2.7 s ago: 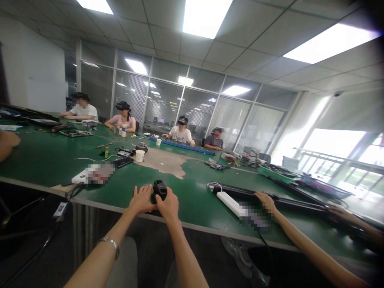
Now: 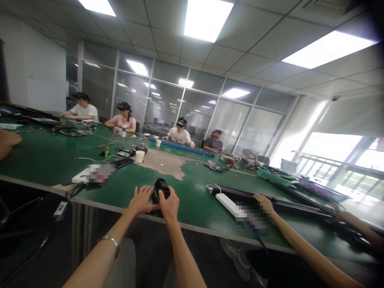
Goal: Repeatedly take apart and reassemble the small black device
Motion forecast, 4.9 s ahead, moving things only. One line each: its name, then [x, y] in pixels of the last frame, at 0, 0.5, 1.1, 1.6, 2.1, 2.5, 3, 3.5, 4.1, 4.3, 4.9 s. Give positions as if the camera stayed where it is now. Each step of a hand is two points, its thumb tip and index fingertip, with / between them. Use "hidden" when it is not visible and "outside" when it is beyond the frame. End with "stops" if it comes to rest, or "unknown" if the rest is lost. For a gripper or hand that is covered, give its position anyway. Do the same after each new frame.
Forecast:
black plastic device cover: [162, 188] [159, 191] [159, 194] [161, 188] [175, 192] [174, 195] hidden hidden [172, 194] [173, 194] [175, 192]
right hand: [163, 192]/[169, 187] [160, 193]/[164, 188] [157, 198]/[165, 192] [161, 193]/[168, 186] [175, 196]/[182, 192] [173, 199]/[184, 192] unknown

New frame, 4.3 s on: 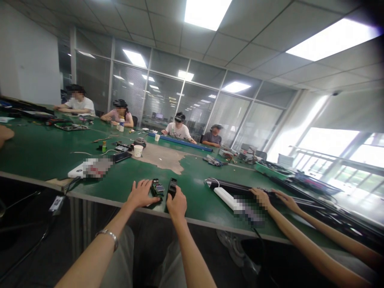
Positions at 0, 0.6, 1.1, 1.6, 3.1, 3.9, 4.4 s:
black plastic device cover: [172, 188] [175, 186] [169, 177] [161, 182] [172, 188] [169, 181] [160, 182]
right hand: [172, 194]/[176, 186] [170, 186]/[180, 185] [171, 182]/[173, 178] [161, 186]/[164, 183] [171, 194]/[181, 185] [170, 185]/[175, 182] [159, 186]/[167, 180]

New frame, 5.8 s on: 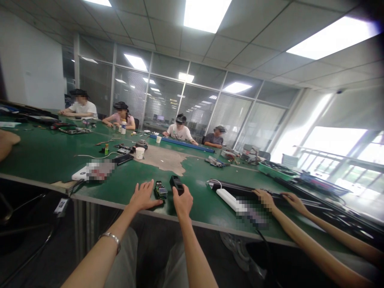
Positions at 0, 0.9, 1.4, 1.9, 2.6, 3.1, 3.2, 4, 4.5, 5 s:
black plastic device cover: [177, 185] [174, 184] [163, 183] [159, 188] [169, 179] [175, 190] [175, 190] [164, 183] [160, 188] [162, 181]
right hand: [176, 187]/[183, 184] [175, 187]/[179, 186] [163, 186]/[168, 183] [159, 193]/[165, 189] [170, 184]/[174, 182] [173, 194]/[186, 189] [172, 194]/[185, 189] [164, 186]/[167, 184] [158, 194]/[165, 188] [164, 185]/[168, 181]

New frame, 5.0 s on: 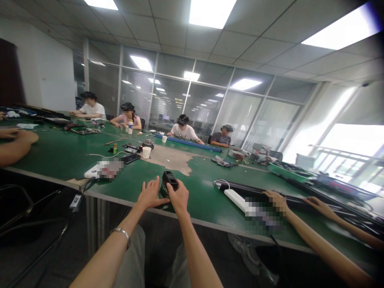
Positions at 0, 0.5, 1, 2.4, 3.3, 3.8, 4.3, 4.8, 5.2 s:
black plastic device cover: [170, 180] [182, 189] [182, 189] [168, 185] [170, 181] [181, 189] [180, 190] [170, 180] [167, 186]
right hand: [171, 184]/[176, 181] [183, 192]/[189, 189] [181, 194]/[188, 190] [166, 192]/[174, 187] [170, 185]/[174, 185] [180, 193]/[189, 190] [180, 194]/[187, 189] [170, 183]/[176, 180] [166, 188]/[172, 186]

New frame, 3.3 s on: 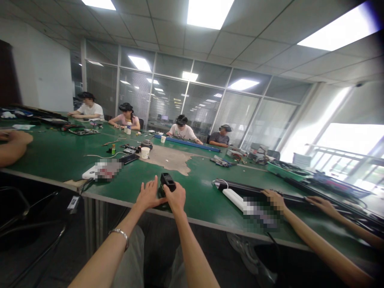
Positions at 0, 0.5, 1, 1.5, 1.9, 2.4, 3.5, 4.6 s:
black plastic device cover: [168, 182] [180, 189] [179, 190] [169, 181] [165, 186] [166, 187] [181, 190] [168, 182]
left hand: [166, 198]/[157, 176] [168, 198]/[157, 176] [168, 198]/[158, 176] [166, 197]/[156, 176] [164, 197]/[156, 175] [164, 198]/[157, 176] [168, 200]/[161, 186] [166, 198]/[160, 184]
right hand: [168, 185]/[172, 185] [179, 193]/[187, 190] [179, 195]/[185, 189] [169, 183]/[175, 180] [165, 189]/[170, 186] [165, 191]/[172, 186] [178, 194]/[188, 190] [167, 185]/[174, 180]

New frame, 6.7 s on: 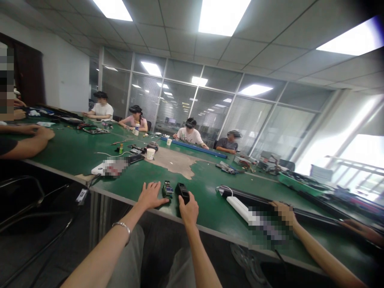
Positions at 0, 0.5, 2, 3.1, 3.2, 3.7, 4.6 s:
black plastic device cover: [182, 193] [174, 183] [185, 193] [173, 182] [171, 183] [167, 188] [184, 187]
right hand: [183, 196]/[190, 192] [173, 186]/[179, 183] [185, 196]/[192, 192] [172, 185]/[180, 180] [170, 186]/[178, 180] [166, 193]/[173, 186] [184, 189]/[191, 186]

